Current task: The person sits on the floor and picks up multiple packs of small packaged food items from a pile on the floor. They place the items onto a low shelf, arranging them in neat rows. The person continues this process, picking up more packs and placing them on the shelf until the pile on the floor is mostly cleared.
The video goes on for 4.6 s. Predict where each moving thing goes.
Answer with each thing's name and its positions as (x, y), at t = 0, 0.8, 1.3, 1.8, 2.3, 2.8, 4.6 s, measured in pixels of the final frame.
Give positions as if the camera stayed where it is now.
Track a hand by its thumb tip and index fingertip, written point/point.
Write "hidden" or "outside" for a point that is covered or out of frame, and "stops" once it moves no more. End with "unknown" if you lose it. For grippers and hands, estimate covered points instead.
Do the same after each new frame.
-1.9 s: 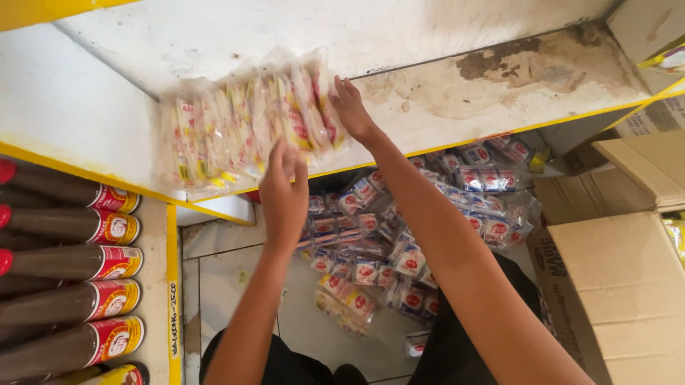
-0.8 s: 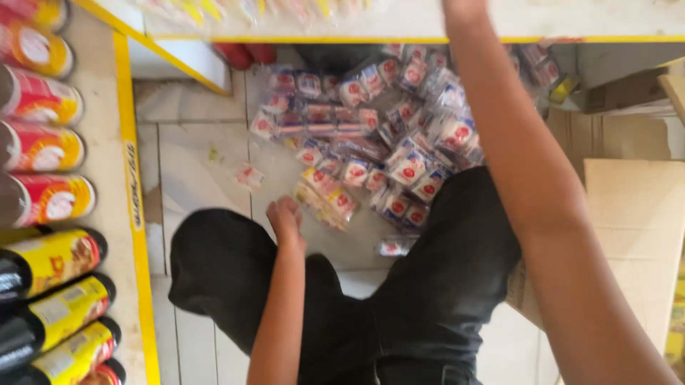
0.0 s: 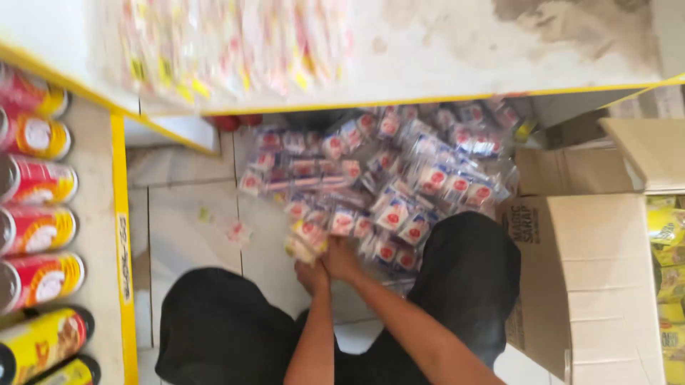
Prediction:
pair of yellow-and-white sachet packs: (307, 241) (306, 262) (400, 181) outside outside (376, 30) hidden
left hand: (320, 251)/(299, 255) (301, 263)/(304, 269) (391, 197)/(370, 180) outside (354, 1)/outside outside outside
right hand: (321, 253)/(328, 234) (312, 260)/(312, 252) (425, 193)/(417, 162) (402, 25)/(402, 9) (379, 25)/outside (383, 35)/(395, 11) (471, 86)/(472, 68)

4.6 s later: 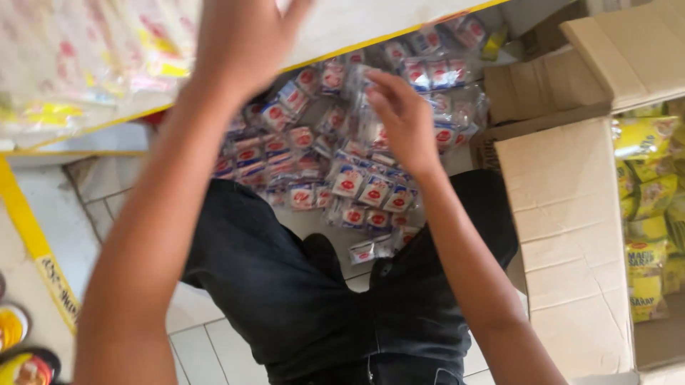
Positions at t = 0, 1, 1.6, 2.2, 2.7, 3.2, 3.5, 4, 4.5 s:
yellow-and-white sachet pack: hidden hidden (249, 249) (249, 249) (255, 264) (224, 278) (238, 287) (275, 279) outside
blue-and-white sachet pack: hidden (309, 239) (309, 239) (309, 239) (318, 260) (311, 261) (285, 275) (207, 288) (205, 314)
left hand: (319, 16)/outside (334, 265)/(333, 269) (272, 257)/(261, 263) (289, 255)/(293, 256) (296, 256)/(301, 258) (301, 266)/(309, 264) (293, 258)/(297, 267) (240, 274)/(195, 298) (184, 323)/(184, 270)
right hand: (373, 97)/(373, 76) (360, 273)/(355, 268) (291, 237)/(287, 219) (312, 254)/(302, 241) (309, 249)/(298, 233) (291, 260)/(286, 254) (300, 257)/(298, 251) (320, 246)/(311, 227) (241, 318)/(232, 249)

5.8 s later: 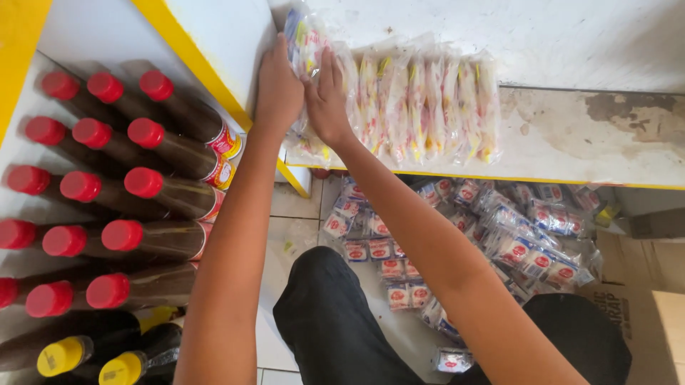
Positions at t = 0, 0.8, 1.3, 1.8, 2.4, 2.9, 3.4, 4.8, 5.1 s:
yellow-and-white sachet pack: (312, 56) (310, 69) hidden hidden hidden (281, 80) stops
blue-and-white sachet pack: (294, 43) (285, 50) hidden hidden hidden (256, 82) stops
bunch of blue-and-white sachet packs: hidden hidden hidden hidden hidden (478, 314) (438, 280) (325, 79) (321, 89)
left hand: (290, 66)/(280, 33) (302, 85)/(291, 67) (296, 76)/(294, 79) unknown
right hand: (304, 78)/(327, 48) (309, 82)/(331, 58) (317, 99)/(324, 71) (479, 235)/(464, 224) (547, 354)/(552, 328) (523, 350)/(530, 326) (469, 311)/(482, 276) (329, 94)/(332, 77) (328, 91)/(329, 75)

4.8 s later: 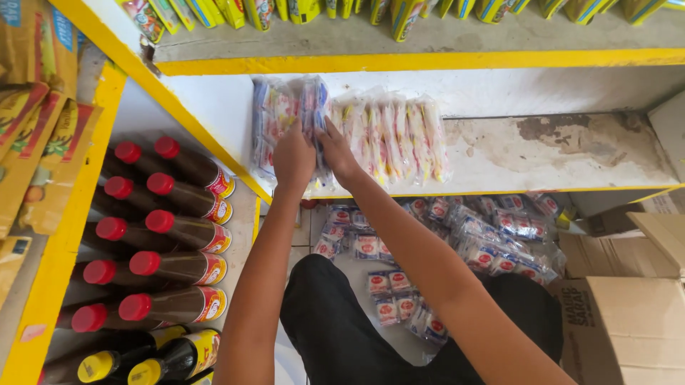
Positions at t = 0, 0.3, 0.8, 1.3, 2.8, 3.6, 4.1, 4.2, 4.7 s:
bunch of blue-and-white sachet packs: (312, 118) (310, 126) (309, 132) (306, 130) (277, 130) stops
bunch of blue-and-white sachet packs: hidden hidden hidden hidden (482, 315) (479, 285) (415, 305) (396, 299) (347, 243)
left hand: (306, 135)/(297, 121) (305, 142)/(292, 121) (304, 169)/(294, 151) (313, 173)/(293, 153) (463, 313)/(449, 291) (457, 290)/(450, 283) (374, 265)/(405, 262) (362, 270)/(393, 267) (323, 231)/(322, 213)
right hand: (318, 131)/(320, 117) (317, 128)/(317, 116) (313, 125)/(325, 107) (315, 127)/(319, 108) (544, 308)/(560, 277) (510, 290)/(525, 271) (427, 308)/(436, 272) (410, 310)/(409, 276) (375, 253)/(371, 220)

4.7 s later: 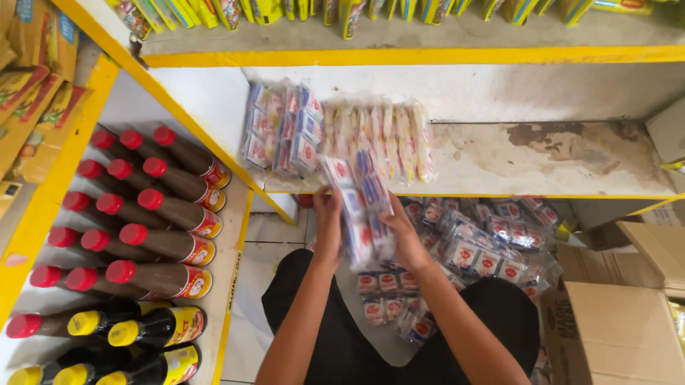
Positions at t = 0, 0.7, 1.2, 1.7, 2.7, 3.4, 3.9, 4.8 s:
bunch of blue-and-white sachet packs: (359, 209) (341, 105) (331, 112) (334, 109) (330, 107) (331, 104) (328, 108) (323, 119)
left hand: (338, 196)/(338, 183) (345, 110)/(333, 83) (331, 120)/(319, 94) (333, 138)/(327, 116) (344, 159)/(338, 130) (346, 160)/(342, 121) (342, 163)/(339, 124) (332, 169)/(327, 133)
right hand: (382, 217)/(380, 191) (360, 130)/(357, 102) (344, 136)/(343, 113) (344, 139)/(350, 111) (356, 139)/(353, 127) (355, 146)/(355, 120) (347, 148)/(349, 127) (325, 121)/(336, 97)

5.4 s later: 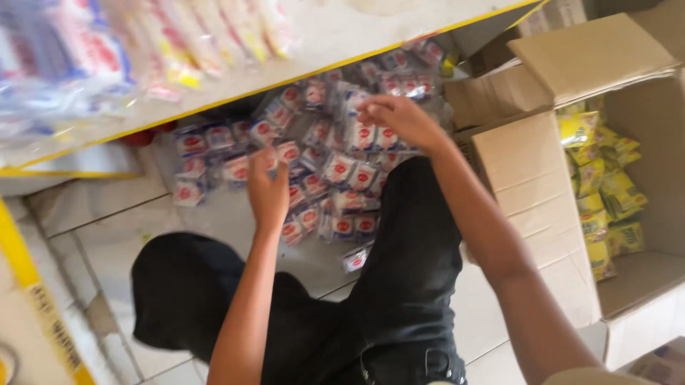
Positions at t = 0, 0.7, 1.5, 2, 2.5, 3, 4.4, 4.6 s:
bunch of blue-and-white sachet packs: (359, 174) (351, 182) (246, 190) (125, 175) outside outside outside outside
left hand: (282, 165)/(269, 153) (326, 186)/(311, 179) (178, 154)/(210, 162) (131, 168)/(82, 114) outside outside (42, 102)/(18, 99) (186, 161)/(182, 154)
right hand: (367, 107)/(357, 108) (373, 150)/(373, 123) (266, 219)/(248, 152) (141, 147)/(135, 81) outside outside (91, 53)/outside (281, 8)/outside

